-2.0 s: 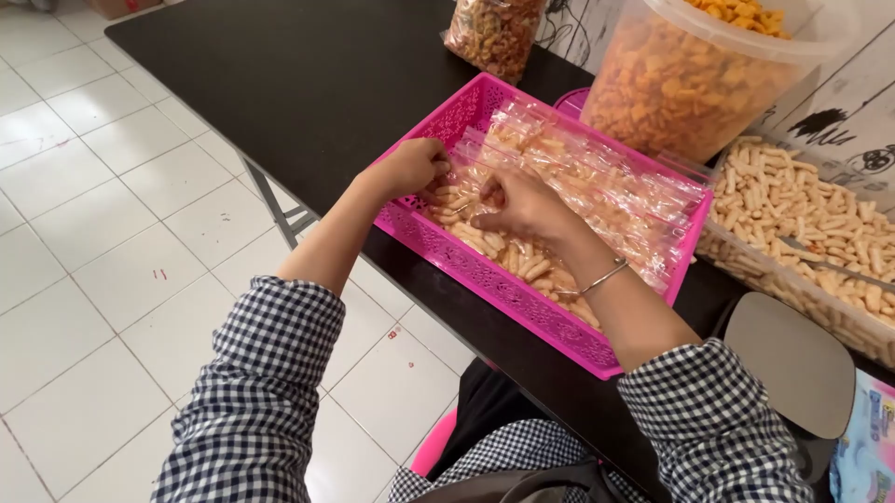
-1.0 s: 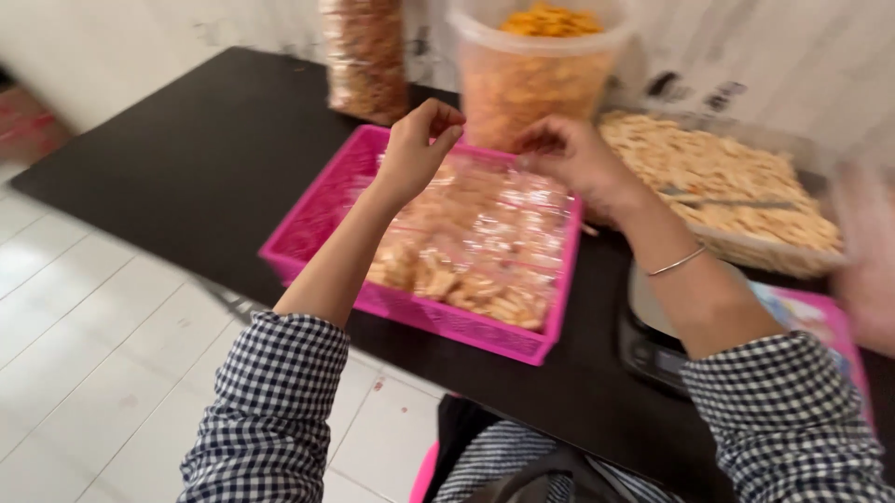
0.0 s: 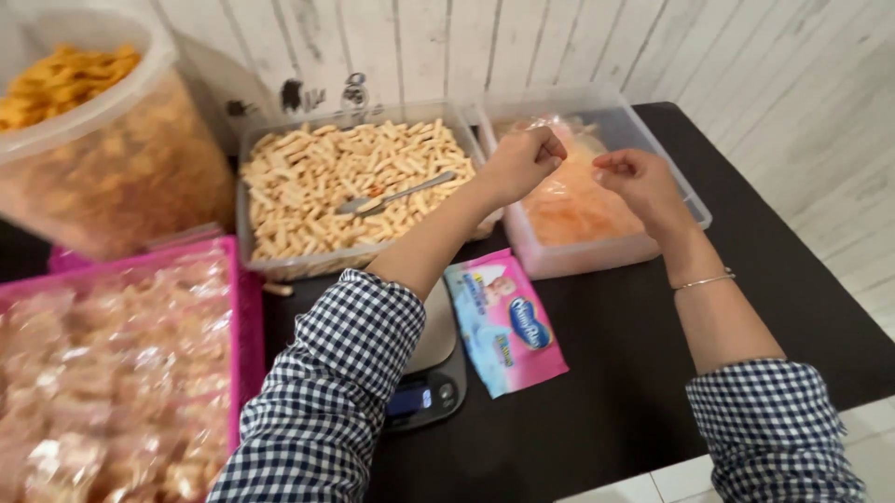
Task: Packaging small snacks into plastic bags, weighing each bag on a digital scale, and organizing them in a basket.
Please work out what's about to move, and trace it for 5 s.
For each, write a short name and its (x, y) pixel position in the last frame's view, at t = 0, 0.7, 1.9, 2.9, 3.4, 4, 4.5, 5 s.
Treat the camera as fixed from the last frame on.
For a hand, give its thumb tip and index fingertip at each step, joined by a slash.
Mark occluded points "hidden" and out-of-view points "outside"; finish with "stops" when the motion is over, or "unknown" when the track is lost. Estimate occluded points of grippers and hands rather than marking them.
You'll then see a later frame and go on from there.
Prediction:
small clear zip bag with red seal: hidden (576, 143) (359, 161) (356, 160) (350, 159) (349, 167) (342, 148) (342, 176)
left hand: (561, 161)/(562, 155) (572, 160)/(570, 152) (339, 158)/(335, 159) (336, 181)/(334, 152) (319, 171)/(305, 128) (339, 171)/(332, 163) (349, 179)/(345, 170) (350, 182)/(346, 177)
right hand: (595, 180)/(592, 163) (585, 144)/(584, 131) (383, 150)/(374, 146) (384, 162)/(386, 135) (389, 166)/(370, 136) (375, 170)/(374, 127) (337, 195)/(333, 160) (346, 198)/(336, 163)

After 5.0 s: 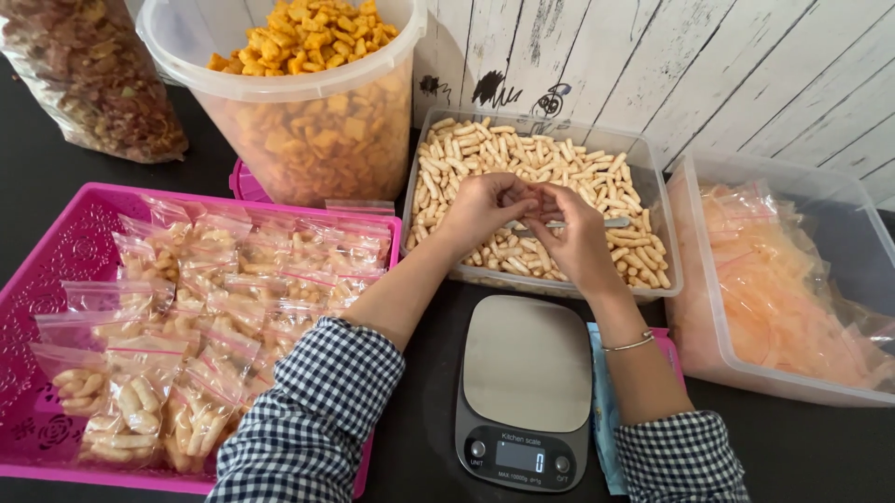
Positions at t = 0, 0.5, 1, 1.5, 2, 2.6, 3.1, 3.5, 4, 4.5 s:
small clear zip bag with red seal: (531, 198) (526, 178) (526, 192) (525, 188) (537, 195) (534, 206) (526, 192) (520, 175) stops
metal spoon: (559, 225) (559, 225) (559, 225) (559, 225) (559, 225) (559, 225) (564, 230) (578, 206) (582, 202) (575, 218)
left hand: (536, 207)/(532, 200) (537, 211)/(529, 202) (534, 217)/(519, 191) (539, 201)/(532, 164) (519, 193)/(528, 165) (549, 236)/(548, 184) (541, 208)/(537, 171) (528, 186)/(524, 160) (519, 176)/(508, 159) (515, 168)/(509, 164)
right hand: (525, 222)/(533, 185) (530, 215)/(542, 175) (543, 213)/(552, 193) (541, 206)/(541, 196) (564, 199)/(559, 182) (540, 212)/(537, 189) (596, 234)/(603, 231) (603, 192)/(597, 194) (615, 189)/(594, 192) (601, 205)/(580, 206)

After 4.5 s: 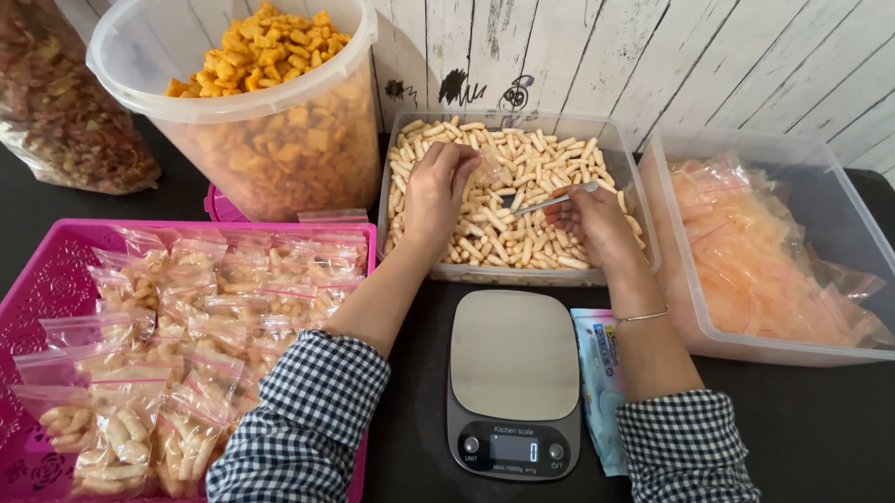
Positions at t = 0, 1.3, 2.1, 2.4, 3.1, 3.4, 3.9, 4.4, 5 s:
small clear zip bag with red seal: (481, 169) (501, 193) (480, 158) (472, 154) (469, 157) (473, 157) (494, 177) (484, 181) (482, 185)
metal spoon: (545, 204) (554, 178) (582, 158) (538, 193) (545, 193) (588, 161) (564, 163) (525, 169) (564, 171)
left hand: (480, 161)/(474, 158) (516, 229)/(498, 168) (495, 176)/(473, 136) (491, 167)/(462, 123) (488, 161)/(454, 116) (492, 172)/(462, 127) (510, 196)/(487, 143) (507, 187)/(484, 135) (504, 175)/(481, 134)
right hand: (573, 189)/(554, 193) (591, 164)/(573, 170) (638, 157)/(616, 152) (574, 172)/(556, 183) (588, 178)/(567, 181) (650, 156)/(628, 155) (610, 151)/(589, 154) (550, 168)/(537, 165) (610, 160)/(612, 157)

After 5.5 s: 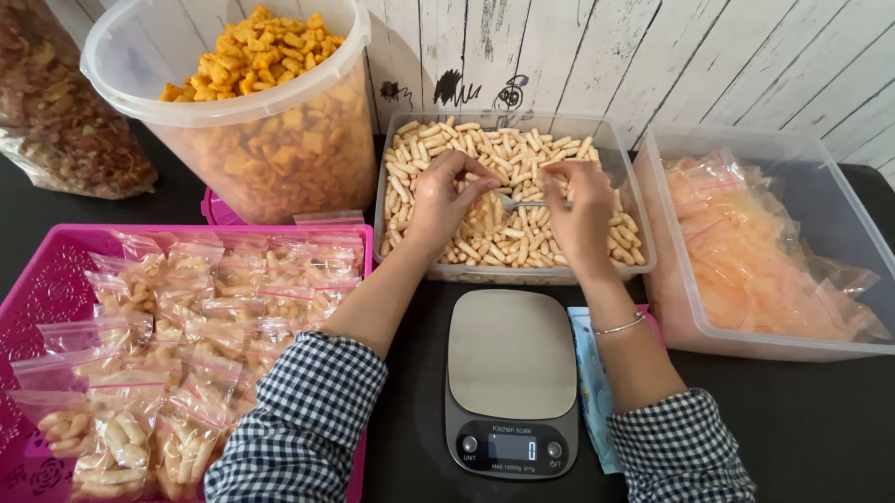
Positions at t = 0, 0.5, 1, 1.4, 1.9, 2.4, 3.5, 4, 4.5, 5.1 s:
small clear zip bag with red seal: (482, 210) (489, 219) (502, 220) (506, 213) (506, 215) (505, 218) (523, 222) (517, 250) (511, 280) (535, 344)
left hand: (503, 184)/(487, 176) (505, 185)/(490, 187) (504, 189)/(500, 183) (500, 186)/(497, 182) (503, 189)/(498, 184) (507, 195)/(503, 187) (528, 191)/(523, 183) (520, 219)/(515, 204) (488, 248)/(487, 238) (523, 310)/(534, 288)
right hand: (540, 177)/(542, 169) (496, 211)/(494, 196) (503, 201)/(503, 194) (514, 190)/(518, 180) (518, 184)/(516, 180) (516, 189)/(533, 172) (543, 196)/(571, 168) (543, 245)/(551, 230) (543, 304)/(555, 285) (545, 328)/(559, 314)

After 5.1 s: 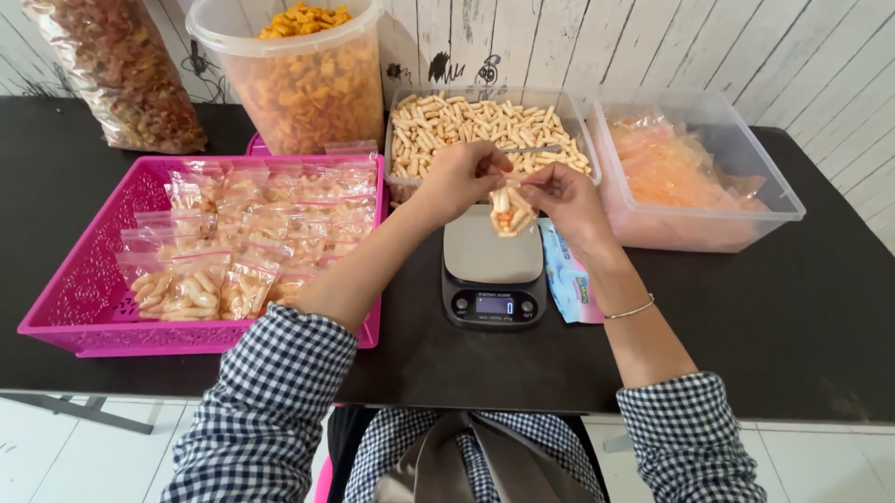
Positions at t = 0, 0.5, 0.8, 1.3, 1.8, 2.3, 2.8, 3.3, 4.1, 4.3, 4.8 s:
small clear zip bag with red seal: (510, 207) (501, 199) (495, 205) (491, 228) (495, 244) (495, 246) (495, 246) (495, 246) (499, 241) (491, 217) (501, 172)
left hand: (501, 184)/(508, 168) (506, 180)/(500, 169) (496, 182)/(494, 175) (474, 203)/(469, 208) (465, 223)/(464, 216) (459, 208)/(459, 200) (458, 209)/(459, 201) (460, 209)/(460, 202) (478, 208)/(473, 198) (488, 221)/(478, 211) (502, 171)/(485, 170)
right hand: (516, 189)/(526, 180) (518, 187)/(521, 175) (514, 201)/(517, 190) (505, 208)/(507, 201) (507, 225)/(513, 212) (526, 218)/(530, 207) (524, 217)/(523, 210) (515, 213)/(515, 205) (498, 213)/(500, 207) (504, 191)/(506, 183) (506, 171)/(513, 165)

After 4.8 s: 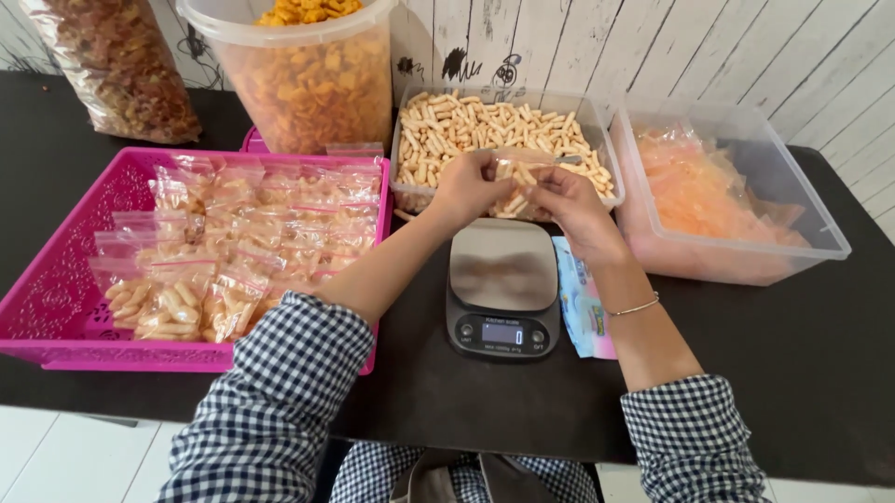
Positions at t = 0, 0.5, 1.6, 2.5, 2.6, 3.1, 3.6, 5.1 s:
small clear zip bag with red seal: (516, 186) (520, 162) (511, 148) (504, 214) (503, 220) (505, 258) stops
left hand: (517, 185)/(498, 182) (517, 166)/(506, 141) (510, 183)/(498, 155) (510, 201)/(502, 186) (503, 198)/(500, 190) (493, 231)/(492, 224) (480, 229)/(478, 214) (491, 238)/(489, 227)
right hand: (522, 187)/(530, 181) (527, 166)/(532, 163) (510, 171)/(524, 144) (510, 194)/(517, 182) (518, 196)/(520, 192) (511, 230)/(514, 218) (526, 233)/(531, 221) (509, 230)/(513, 221)

